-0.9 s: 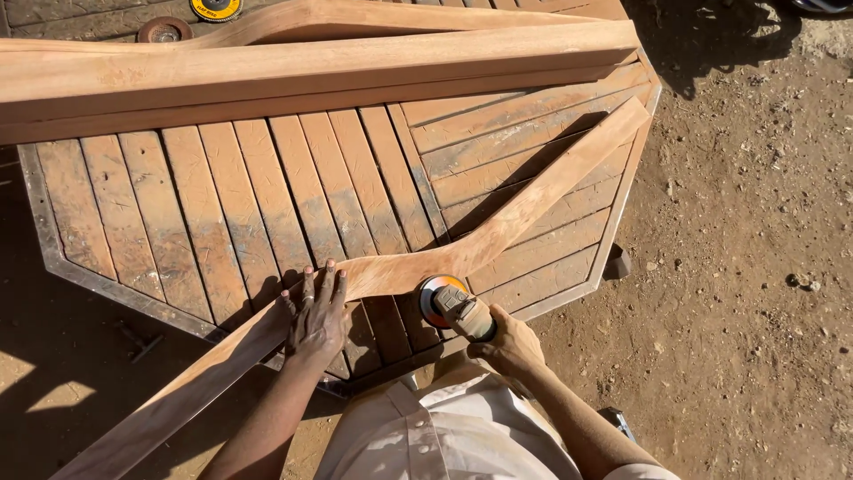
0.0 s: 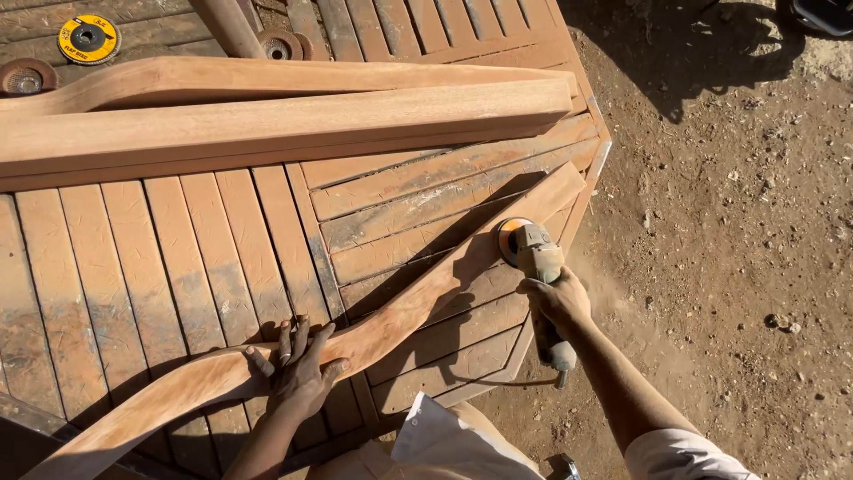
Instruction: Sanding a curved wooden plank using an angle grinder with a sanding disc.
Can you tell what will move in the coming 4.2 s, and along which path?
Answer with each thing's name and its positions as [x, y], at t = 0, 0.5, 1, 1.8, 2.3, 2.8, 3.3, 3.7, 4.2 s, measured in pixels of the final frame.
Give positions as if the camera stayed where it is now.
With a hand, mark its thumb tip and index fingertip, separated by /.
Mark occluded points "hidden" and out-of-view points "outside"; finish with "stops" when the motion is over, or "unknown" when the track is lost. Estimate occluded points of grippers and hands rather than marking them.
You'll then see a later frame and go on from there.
angle grinder with sanding disc: [542, 273] [463, 328] [594, 215] [604, 229] [522, 289] [517, 283] [538, 294] [583, 287] [521, 259]
curved wooden plank: [333, 355] [328, 355] [331, 349] [325, 355] [331, 349] [327, 350] [306, 360] stops
left hand: [347, 358]/[333, 327] [344, 357]/[330, 325] [344, 360]/[332, 323] [345, 358]/[332, 325] [343, 356]/[331, 325] [344, 356]/[330, 323] [341, 379]/[319, 325] [335, 378]/[318, 326] [336, 378]/[252, 330]
right hand: [519, 288]/[537, 284] [465, 356]/[477, 326] [566, 222]/[584, 219] [579, 239]/[594, 235] [516, 317]/[526, 295] [509, 312]/[522, 289] [517, 315]/[536, 307] [556, 299]/[578, 299] [498, 285]/[525, 267]

